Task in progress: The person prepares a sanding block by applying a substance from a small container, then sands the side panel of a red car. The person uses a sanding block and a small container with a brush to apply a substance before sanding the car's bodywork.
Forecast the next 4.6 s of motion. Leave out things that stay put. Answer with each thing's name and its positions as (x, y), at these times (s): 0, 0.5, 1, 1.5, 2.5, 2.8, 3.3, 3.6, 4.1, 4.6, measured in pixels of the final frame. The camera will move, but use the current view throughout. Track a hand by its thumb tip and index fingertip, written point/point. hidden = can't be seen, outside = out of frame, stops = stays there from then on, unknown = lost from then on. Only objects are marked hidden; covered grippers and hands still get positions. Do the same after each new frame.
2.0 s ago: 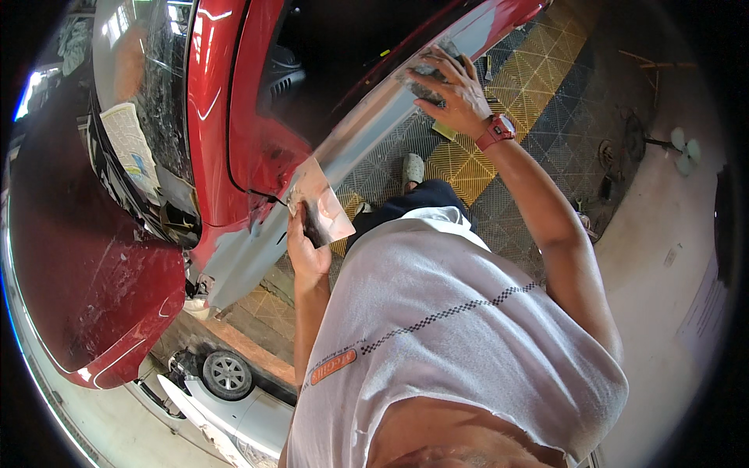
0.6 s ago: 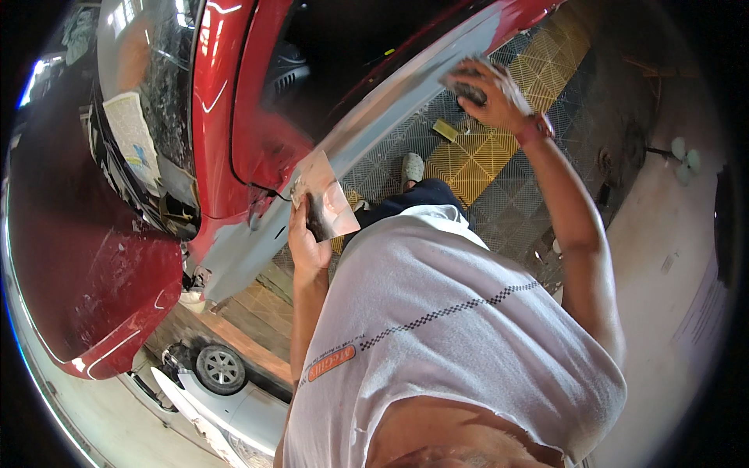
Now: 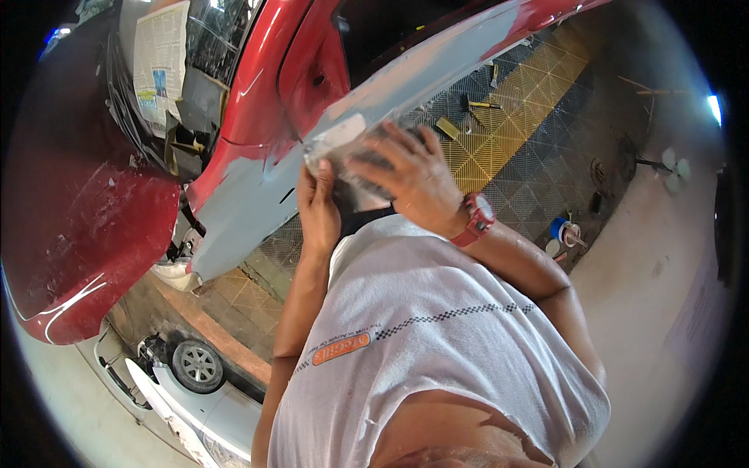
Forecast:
metal plate coated with pink putty: (343, 164) (322, 201) (344, 261) (372, 283) (266, 281) (260, 293) (267, 298) (267, 292) stops
dark gray metal putty spreader: (377, 161) (350, 226) (458, 218) (474, 229) (332, 287) (333, 224) (289, 153) (291, 154) (285, 154) (284, 158)
left hand: (322, 160)/(327, 146) (301, 206)/(311, 187) (329, 265)/(334, 249) (355, 290)/(354, 274) (250, 293)/(246, 278) (245, 297)/(249, 284) (253, 300)/(256, 286) (252, 294)/(257, 282) stops
right hand: (390, 179)/(358, 165) (379, 245)/(341, 241) (458, 226)/(461, 197) (476, 237)/(475, 208) (351, 293)/(315, 301) (330, 231)/(327, 203) (274, 181)/(260, 168) (280, 183)/(265, 171) (271, 182)/(259, 168) (257, 176)/(259, 152)

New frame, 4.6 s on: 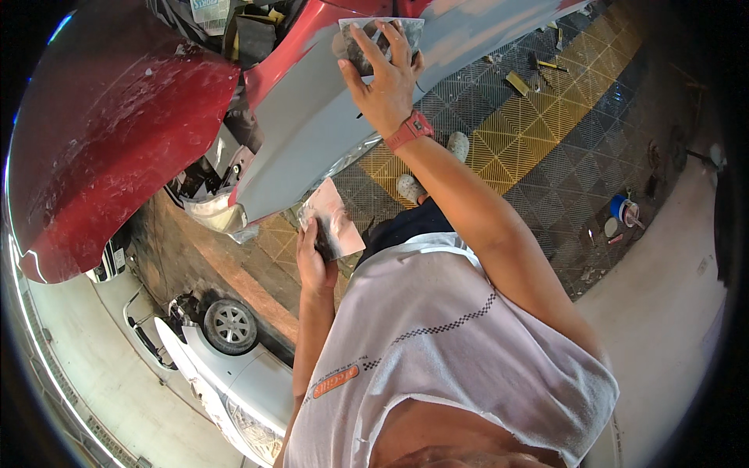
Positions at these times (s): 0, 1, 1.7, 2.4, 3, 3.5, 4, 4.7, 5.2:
metal plate coated with pink putty: (330, 221) (326, 222) (326, 220) (304, 176) (296, 196) (306, 217) (311, 216) stops
dark gray metal putty spreader: (380, 44) (368, 56) (376, 43) (353, 166) (392, 61) (368, 67) (402, 84) (357, 60) (355, 36)
left hand: (311, 220)/(317, 207) (307, 221)/(317, 209) (308, 219)/(313, 207) (279, 182)/(281, 166) (272, 204)/(275, 185) (287, 222)/(292, 204) (291, 218)/(295, 201) (290, 219)/(297, 201) (293, 216)/(301, 198)
right hand: (342, 65)/(350, 33) (335, 84)/(334, 58) (338, 63)/(342, 34) (367, 202)/(342, 157) (363, 82)/(367, 47) (340, 92)/(333, 69) (397, 83)/(415, 54) (346, 89)/(360, 61) (350, 57)/(373, 28)

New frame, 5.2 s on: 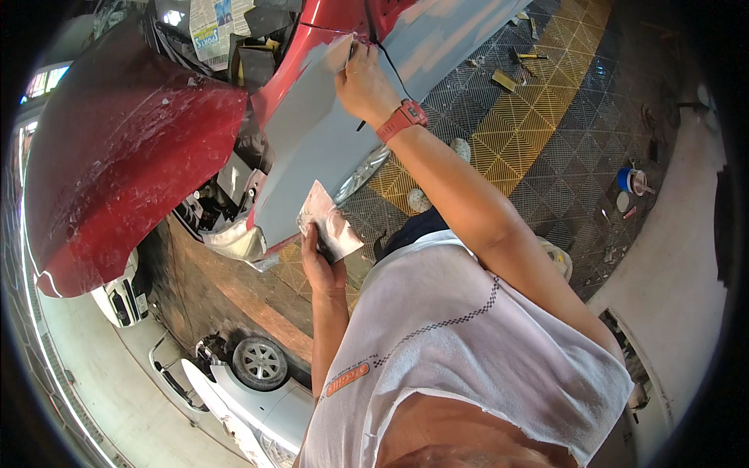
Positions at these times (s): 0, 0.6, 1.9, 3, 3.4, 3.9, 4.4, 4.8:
metal plate coated with pink putty: (330, 222) (353, 199) (335, 204) (349, 228) (350, 224) (348, 208) (421, 173) (449, 142)
dark gray metal putty spreader: (342, 54) (410, 174) (430, 127) (359, 74) (389, 75) (424, 140) (472, 139) (526, 168)
left hand: (310, 225)/(315, 209) (327, 186)/(339, 166) (312, 210)/(316, 191) (324, 229)/(334, 213) (326, 230)/(334, 212) (320, 208)/(334, 191) (392, 163)/(399, 149) (427, 145)/(426, 133)
right hand: (341, 73)/(355, 45) (401, 164)/(382, 134) (427, 129)/(425, 108) (366, 108)/(344, 73) (382, 102)/(387, 55) (431, 137)/(423, 117) (480, 160)/(460, 125) (543, 188)/(513, 197)

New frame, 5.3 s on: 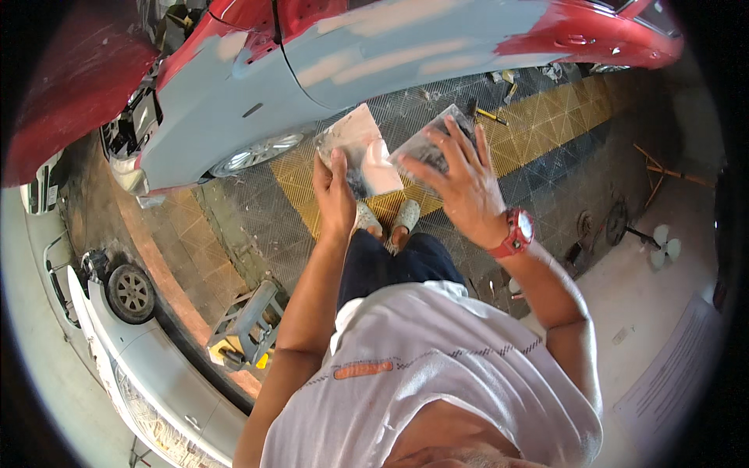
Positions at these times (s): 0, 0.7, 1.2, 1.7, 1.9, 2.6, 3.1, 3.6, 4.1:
metal plate coated with pink putty: (359, 151) (337, 160) (348, 142) (344, 142) stops
dark gray metal putty spreader: (432, 149) (367, 93) (340, 77) (335, 74) (335, 61) (334, 59) (356, 67) (355, 70) (342, 75)
left hand: (335, 150)/(339, 139) (326, 158)/(331, 153) (337, 140)/(342, 135) stops
right hand: (439, 174)/(404, 157) (376, 106)/(361, 86) (348, 84)/(320, 75) (346, 82)/(318, 73) (348, 70)/(313, 60) (341, 68)/(314, 58) (359, 76)/(334, 65) (365, 79)/(335, 70) (353, 84)/(326, 74)

